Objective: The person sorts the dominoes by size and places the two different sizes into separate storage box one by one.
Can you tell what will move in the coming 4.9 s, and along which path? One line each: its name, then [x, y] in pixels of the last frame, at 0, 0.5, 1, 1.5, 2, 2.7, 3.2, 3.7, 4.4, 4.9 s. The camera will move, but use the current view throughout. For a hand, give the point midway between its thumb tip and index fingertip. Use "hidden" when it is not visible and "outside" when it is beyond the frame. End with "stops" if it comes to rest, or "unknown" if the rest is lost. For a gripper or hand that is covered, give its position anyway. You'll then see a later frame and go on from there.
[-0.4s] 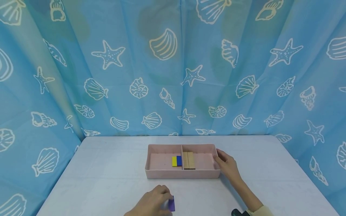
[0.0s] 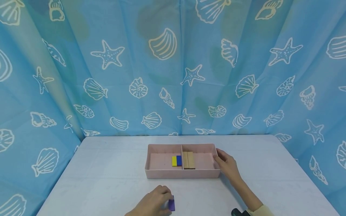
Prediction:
purple domino: [171, 203] [171, 204] [171, 203] [170, 203] [171, 202] [170, 193] [172, 177] [174, 166] [172, 160] [171, 160]
left hand: [175, 204] [175, 204] [175, 203] [175, 202] [175, 201] [174, 192] [175, 177] [177, 166] [175, 159] [176, 159]

